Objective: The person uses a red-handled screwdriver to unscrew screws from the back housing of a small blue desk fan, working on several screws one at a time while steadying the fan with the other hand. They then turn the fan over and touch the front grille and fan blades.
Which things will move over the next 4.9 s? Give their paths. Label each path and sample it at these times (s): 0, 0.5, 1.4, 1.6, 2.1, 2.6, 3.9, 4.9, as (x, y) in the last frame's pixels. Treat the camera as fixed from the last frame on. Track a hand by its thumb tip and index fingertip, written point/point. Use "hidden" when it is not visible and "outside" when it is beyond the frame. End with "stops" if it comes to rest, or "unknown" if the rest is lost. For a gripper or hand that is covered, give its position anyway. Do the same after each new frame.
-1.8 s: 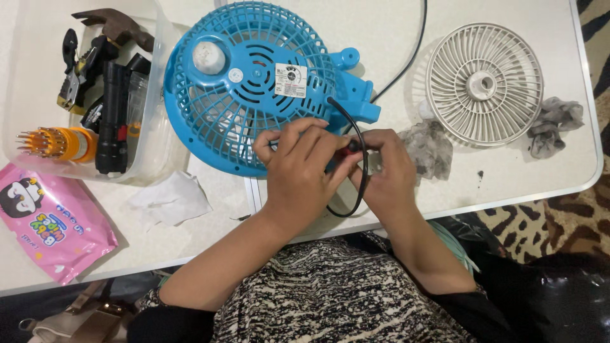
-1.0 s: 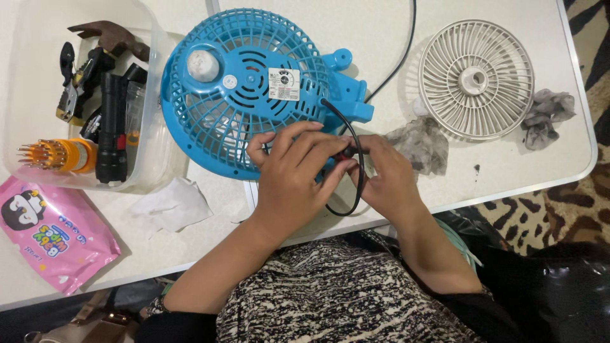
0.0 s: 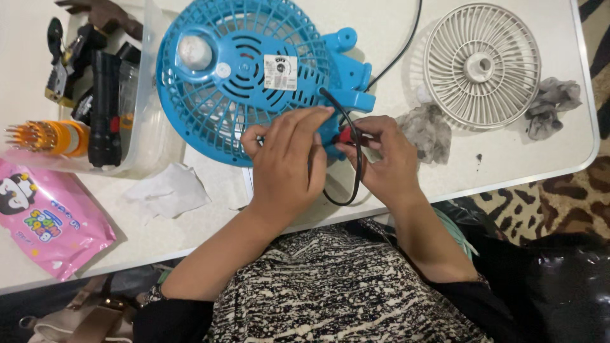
left hand: (316, 142)/(326, 113) (318, 141)/(329, 111) (351, 143)/(347, 132) (354, 139)/(346, 132) (342, 148)/(352, 133) (344, 147)/(342, 134) (352, 144)/(343, 135) (350, 147)/(343, 136)
right hand: (339, 146)/(359, 126) (346, 148)/(357, 128) (351, 141)/(359, 122) (351, 140)/(356, 124) (339, 146)/(365, 121) stops

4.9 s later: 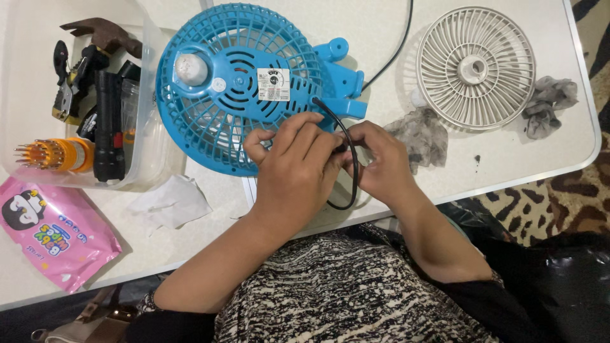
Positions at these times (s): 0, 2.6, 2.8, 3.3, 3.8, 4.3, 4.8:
small blue desk fan: (244, 91) (244, 91) (244, 91) (244, 92) (247, 95) (243, 106) (260, 113)
red-handled screwdriver: (341, 146) (335, 145) (310, 132) (402, 105) (447, 107) (368, 133) (374, 137)
left hand: (344, 154)/(336, 143) (348, 152)/(332, 136) (328, 142)/(308, 124) (366, 116)/(340, 65) (327, 176)/(315, 156) (299, 205)/(286, 203) (317, 222)/(298, 218)

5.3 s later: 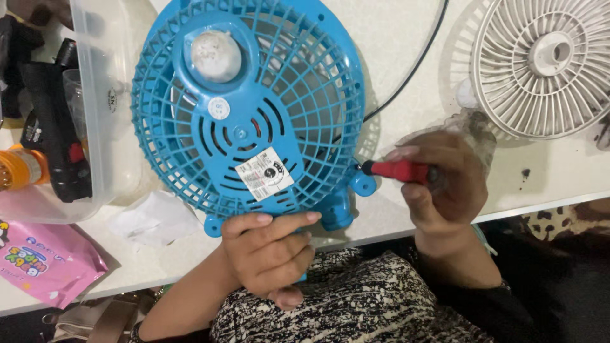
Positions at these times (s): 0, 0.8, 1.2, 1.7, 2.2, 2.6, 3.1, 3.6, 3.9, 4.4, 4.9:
small blue desk fan: (250, 119) (252, 115) (253, 107) (257, 104) (257, 104) (257, 105) (254, 112) (256, 111) (253, 108) (260, 101) (260, 102)
red-handled screwdriver: (398, 171) (404, 167) (409, 181) (404, 187) (389, 191) (387, 186) (387, 185) (399, 166) (399, 172) (406, 178) (409, 179)
left hand: (301, 293)/(305, 251) (309, 270)/(301, 249) (310, 260)/(298, 239) (314, 252)/(300, 233) (317, 248)/(304, 231) (318, 240)/(309, 227) (336, 243)/(321, 228) (351, 153)/(344, 100) (353, 166)/(375, 122) (351, 171)/(363, 146) (355, 167)/(364, 139)
right hand: (406, 190)/(412, 151) (414, 184)/(419, 145) (417, 192)/(421, 163) (401, 194)/(411, 168) (380, 193)/(392, 178) (374, 186)/(394, 174) (381, 189)/(389, 175) (398, 174)/(399, 145) (406, 179)/(408, 160) (421, 187)/(407, 174) (391, 180)/(415, 158)

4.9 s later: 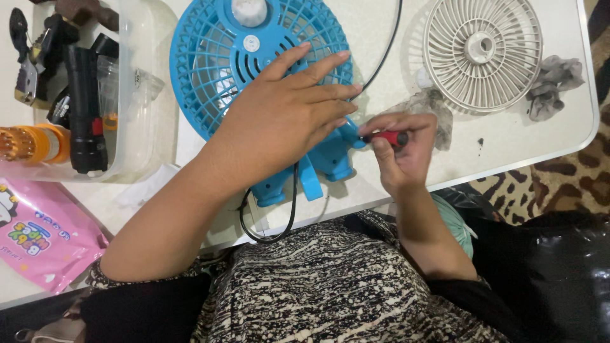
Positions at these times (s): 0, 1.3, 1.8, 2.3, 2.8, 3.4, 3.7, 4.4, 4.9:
red-handled screwdriver: (386, 139) (380, 138) (388, 144) (382, 145) (384, 139) (370, 130) stops
right hand: (371, 140)/(388, 122) (381, 146)/(395, 130) (380, 150)/(410, 141) (375, 151)/(402, 142) (383, 147)/(401, 129) (382, 140)/(380, 118) (379, 144)/(376, 127) (377, 139)/(375, 129) (374, 134)/(374, 125)

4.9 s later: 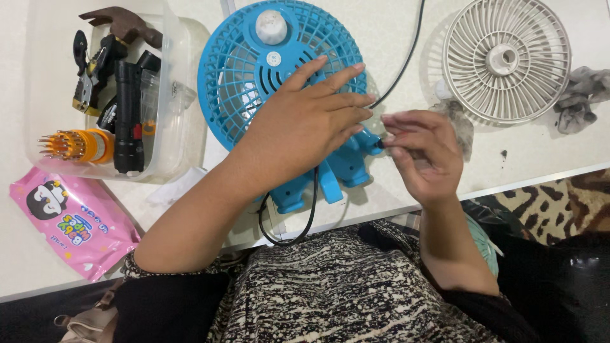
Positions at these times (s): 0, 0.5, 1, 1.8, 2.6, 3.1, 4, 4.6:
red-handled screwdriver: (386, 143) (390, 139) (391, 142) (413, 137) (398, 151) (405, 144) (384, 142) (392, 148)
right hand: (392, 144)/(393, 136) (399, 144)/(405, 128) (389, 149)/(401, 136) (408, 142)/(438, 124) (386, 156)/(416, 146) (400, 153)/(428, 134) (390, 146)/(396, 133) (387, 154)/(409, 141)

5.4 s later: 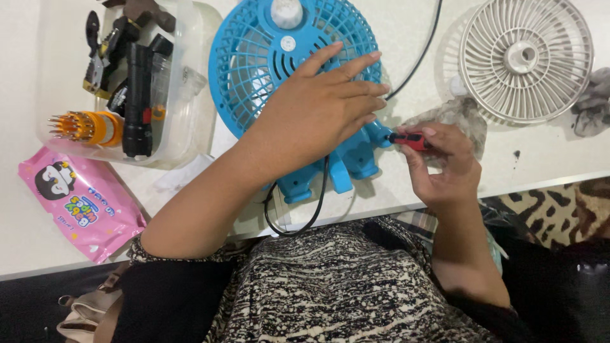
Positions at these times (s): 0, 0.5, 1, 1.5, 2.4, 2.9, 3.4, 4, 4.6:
small blue desk fan: (296, 78) (297, 77) (296, 78) (296, 78) (301, 77) (302, 77) (285, 47) (253, 52) (259, 66)
red-handled screwdriver: (412, 141) (406, 134) (409, 141) (404, 134) (457, 127) (401, 131) (394, 91) (404, 66) (426, 44)
left hand: (370, 123)/(376, 105) (370, 120)/(376, 103) (369, 122)/(377, 104) (372, 121)/(378, 106) (365, 118)/(373, 100) (219, 40)/(208, 11) (173, 22)/(217, 17) (172, 31)/(210, 15) (152, 56)/(189, 37)
right hand: (404, 147)/(427, 130) (411, 144)/(417, 124) (397, 145)/(423, 132) (408, 140)/(409, 123) (455, 132)/(480, 110) (374, 138)/(383, 122) (365, 115)/(374, 87) (381, 80)/(366, 69) (403, 43)/(406, 50)

